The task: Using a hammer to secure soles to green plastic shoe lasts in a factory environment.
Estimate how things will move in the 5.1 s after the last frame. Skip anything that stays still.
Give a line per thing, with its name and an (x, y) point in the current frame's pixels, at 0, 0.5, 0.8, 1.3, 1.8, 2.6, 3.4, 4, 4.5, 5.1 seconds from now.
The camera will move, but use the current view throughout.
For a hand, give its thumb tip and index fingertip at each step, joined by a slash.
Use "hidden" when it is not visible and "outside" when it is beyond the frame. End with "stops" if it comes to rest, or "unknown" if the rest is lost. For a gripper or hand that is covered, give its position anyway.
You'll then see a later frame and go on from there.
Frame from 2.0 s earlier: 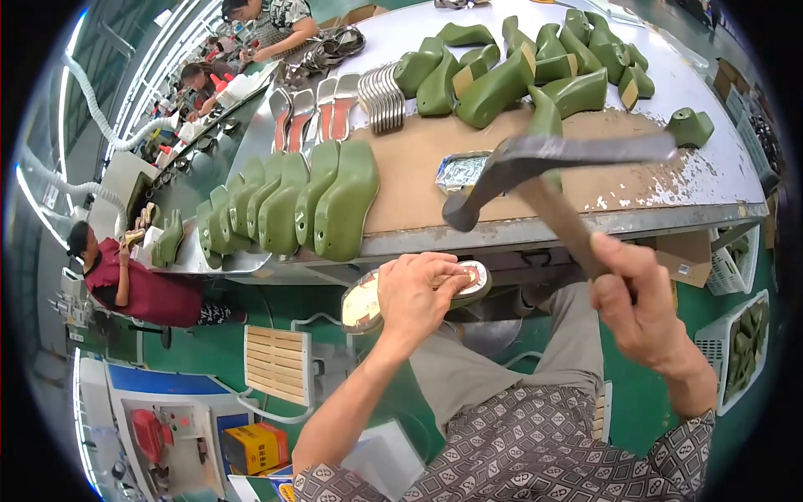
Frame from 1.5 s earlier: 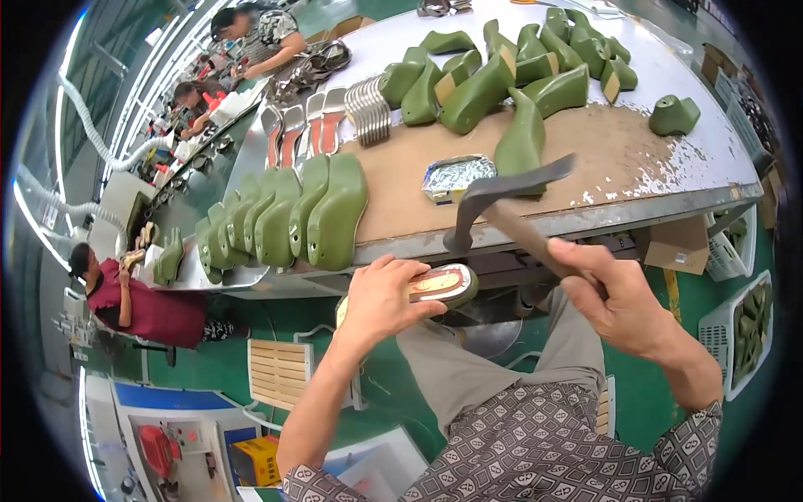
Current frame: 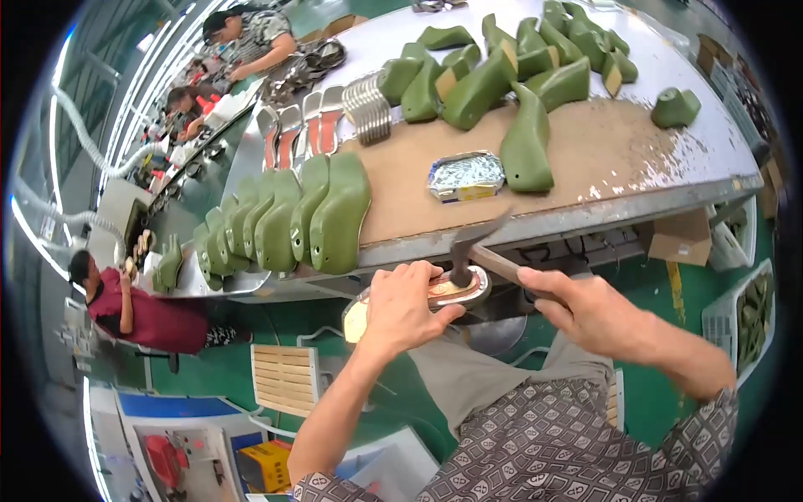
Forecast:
wooden-handled hammer: (499, 265) (527, 245) (507, 257) (615, 189) (645, 191) stops
green shoe last with insole: (417, 299) (413, 302) (415, 303) (430, 307) (374, 188) (386, 184) stops
green shoe last: (675, 108) (675, 108) (675, 108) (675, 108) (675, 108) (675, 108) (675, 108) (675, 108) (663, 97) (638, 113)
green shoe last: (527, 142) (527, 142) (527, 142) (527, 142) (527, 142) (552, 132) (548, 132) (560, 136) (554, 145) (554, 145)
red and cream insole: hidden hidden hidden hidden hidden hidden (337, 132) (285, 88) (331, 133) (423, 230)
left hand: (457, 310)/(437, 276) (452, 314)/(410, 243) (452, 316)/(406, 245) (455, 321)/(446, 263) (379, 234)/(353, 229) (399, 203)/(372, 181) (336, 125)/(343, 132) (302, 93)/(291, 90) (287, 210)/(296, 194) (443, 254)/(434, 230)
right hand: (545, 313)/(524, 274) (549, 308)/(551, 262) (532, 314)/(523, 270) (629, 225)/(626, 194) (522, 199)/(538, 155) (564, 190)/(563, 149) (547, 204)/(549, 166) (558, 183)/(579, 151) (644, 111)/(663, 114) (651, 149)/(643, 139)

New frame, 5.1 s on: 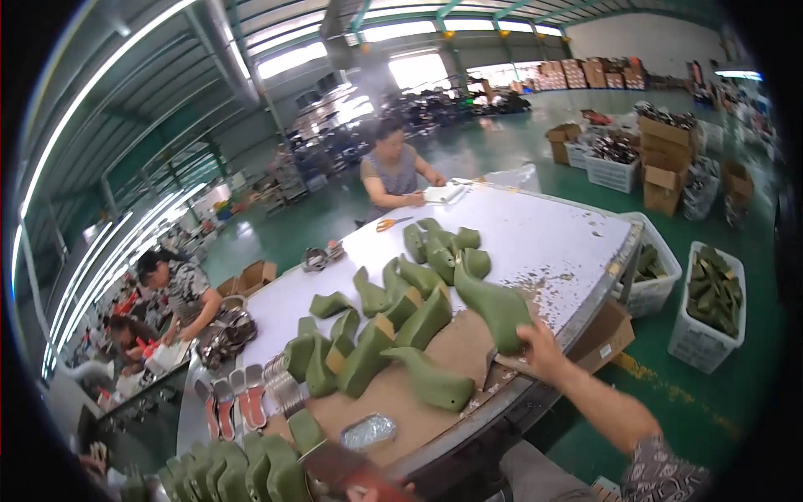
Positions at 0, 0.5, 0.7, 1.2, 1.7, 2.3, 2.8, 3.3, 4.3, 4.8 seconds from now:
wooden-handled hammer: (512, 364) (512, 364) (512, 364) (512, 364) (512, 364) (512, 364) (512, 364) (512, 364) (430, 477) (406, 475)
green shoe last: (497, 307) outside outside outside outside outside outside outside stops
red and cream insole: (351, 473) (344, 489) outside outside outside outside outside outside stops
left hand: (371, 487)/(361, 470) outside/(357, 494) outside/(342, 495) outside (348, 467)/(347, 453) (362, 415)/(358, 413) (357, 475)/(354, 465) outside outside outside/(381, 500)
right hand: (519, 329)/(512, 321) outside outside outside/(378, 492) outside outside outside (489, 399)/(482, 377) (470, 485)/(438, 469) (449, 494)/(420, 470)

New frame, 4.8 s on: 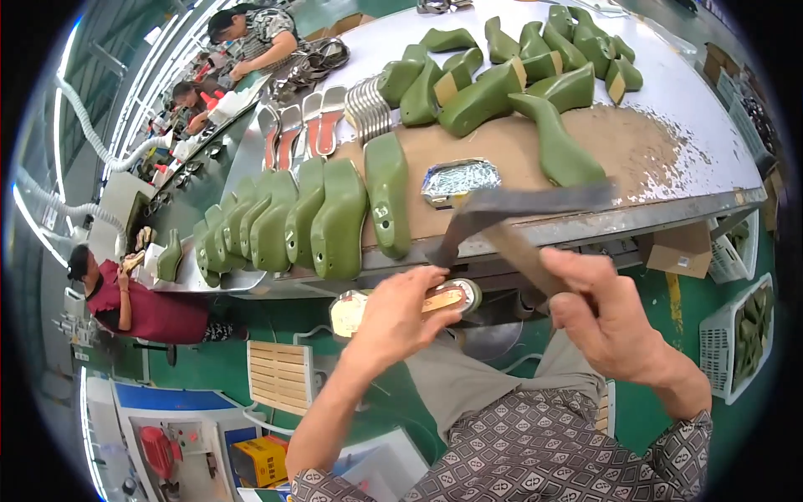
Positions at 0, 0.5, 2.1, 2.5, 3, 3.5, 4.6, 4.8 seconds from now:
wooden-handled hammer: (521, 255) (575, 264) (492, 279) (512, 272) (486, 296) (657, 218) (668, 202) (668, 202)
green shoe last: (405, 307) (409, 311) (407, 312) (404, 316) (407, 318) (411, 312) (433, 198) (429, 197)
small foil box of nails: (460, 182) (460, 182) (460, 182) (460, 182) (460, 182) (460, 182) (498, 161) (502, 162)
left hand: (456, 310)/(444, 282) (439, 324)/(433, 285) (442, 325)/(427, 290) (442, 326)/(418, 263) (446, 331)/(415, 261) (440, 333)/(428, 276) (440, 233)/(409, 224) (433, 228)/(403, 209)
right hand: (554, 310)/(541, 256) (596, 318)/(592, 270) (544, 320)/(527, 276) (543, 316)/(536, 269) (529, 335)/(512, 294) (670, 260)/(671, 229) (507, 184)/(514, 144) (564, 167)/(572, 122)

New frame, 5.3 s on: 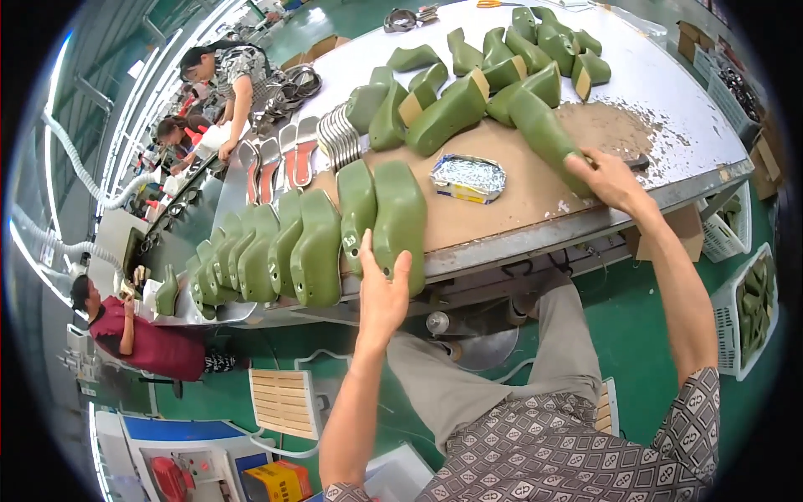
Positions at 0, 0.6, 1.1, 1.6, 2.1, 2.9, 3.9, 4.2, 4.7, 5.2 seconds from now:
wooden-handled hammer: (640, 166) (640, 166) (640, 166) (640, 166) (640, 166) (640, 166) (640, 166) (644, 200) (611, 224) (588, 240)
green shoe last: (547, 136) (551, 141) (556, 148) (558, 149) (404, 320) (380, 337) (407, 326) (407, 326) (407, 326) (387, 331)
red and cream insole: (305, 153) (305, 153) (289, 152) (200, 147) (372, 360) (374, 321) (404, 318) (404, 318) (404, 318) (385, 327)
left hand: (406, 255)/(365, 228) (311, 173)/(306, 167) (300, 167)/(288, 168) (231, 139)/(220, 129) (326, 371)/(343, 338) (303, 351)/(300, 333) (477, 179)/(470, 171) (471, 171)/(470, 163) (446, 229)/(441, 215) (414, 309)/(412, 306)
right hand: (569, 163)/(581, 155) (572, 172)/(581, 143) (582, 181)/(588, 152) (575, 171)/(583, 145) (463, 383)/(460, 324) (443, 326)/(428, 310) (631, 218)/(641, 197) (646, 224)/(647, 204) (618, 240)/(611, 217) (611, 277)/(610, 240)

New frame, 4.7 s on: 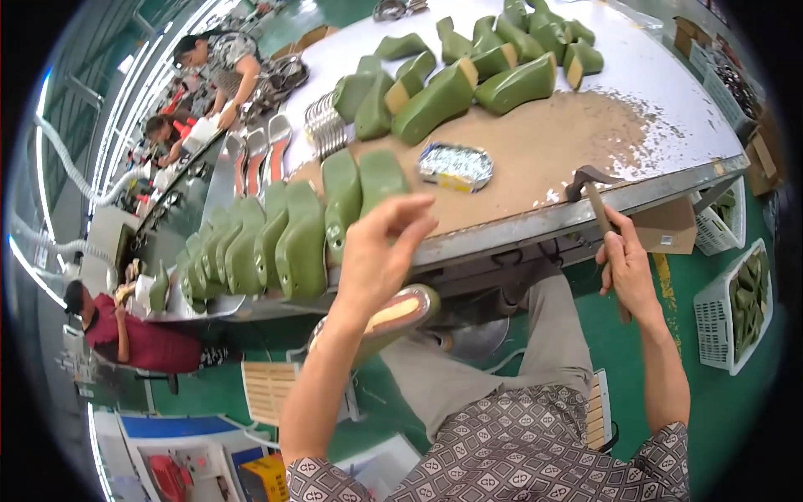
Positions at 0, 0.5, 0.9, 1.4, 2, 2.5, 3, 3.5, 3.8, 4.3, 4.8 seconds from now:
wooden-handled hammer: (602, 220) (584, 232) (519, 283) (448, 284) (480, 281) (437, 283) (451, 269) (500, 258) (480, 271) (517, 243) (654, 169)
green shoe last: (383, 326) (372, 328) (372, 329) (373, 332) (377, 326) (376, 330) (373, 329) (376, 330) (376, 330) (373, 329) (451, 197)
left hand: (430, 224)/(425, 209) (399, 305)/(397, 302) (403, 307)/(400, 303) (413, 308)/(403, 300) (410, 324)/(386, 299) (411, 326)/(384, 304) (407, 329)/(381, 306) (413, 329)/(380, 293) (412, 331)/(367, 278) (406, 342)/(381, 303) (494, 251)/(419, 161)
right hand: (609, 235)/(604, 211) (602, 274)/(601, 235) (550, 326)/(537, 291) (507, 321)/(474, 284) (526, 327)/(507, 285) (505, 326)/(471, 289) (503, 316)/(480, 274) (516, 323)/(517, 273) (497, 319)/(488, 272) (563, 275)/(541, 252) (657, 197)/(655, 182)

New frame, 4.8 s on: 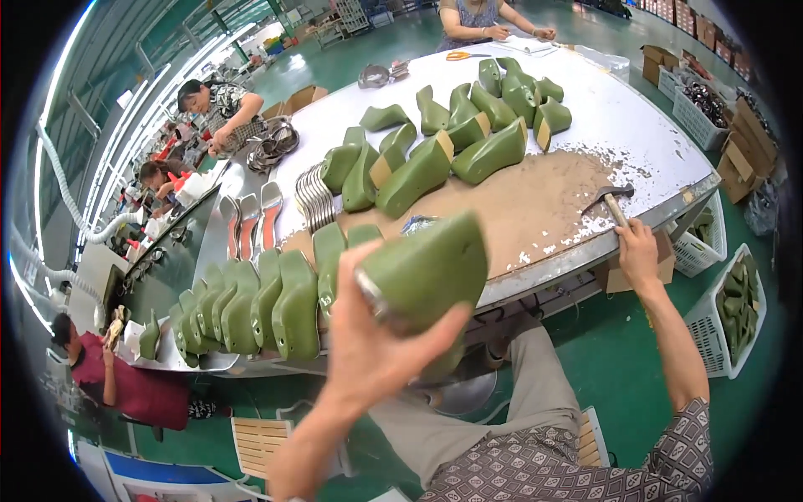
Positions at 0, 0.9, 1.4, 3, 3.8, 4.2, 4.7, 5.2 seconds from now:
green shoe last: (424, 276) (525, 206) stops
green shoe last: (360, 181) (353, 174) (339, 161) (578, 304) (350, 354) (372, 433) (338, 398) (373, 391)
red and cream insole: hidden hidden hidden (262, 179) (298, 298) (341, 393) (341, 383) (373, 384)
left hand: (464, 315)/(398, 245) (356, 198)/(335, 191) (312, 174)/(334, 184) (279, 209)/(260, 203) (345, 383)/(387, 339) (344, 433)/(364, 390) (275, 416)/(273, 383) (393, 311)/(400, 288)
right hand: (623, 238)/(620, 225) (620, 247)/(617, 236) (618, 240)/(618, 218) (582, 372)/(564, 334) (421, 421)/(408, 362) (417, 456)/(415, 393) (408, 377)/(386, 357) (412, 385)/(390, 377)

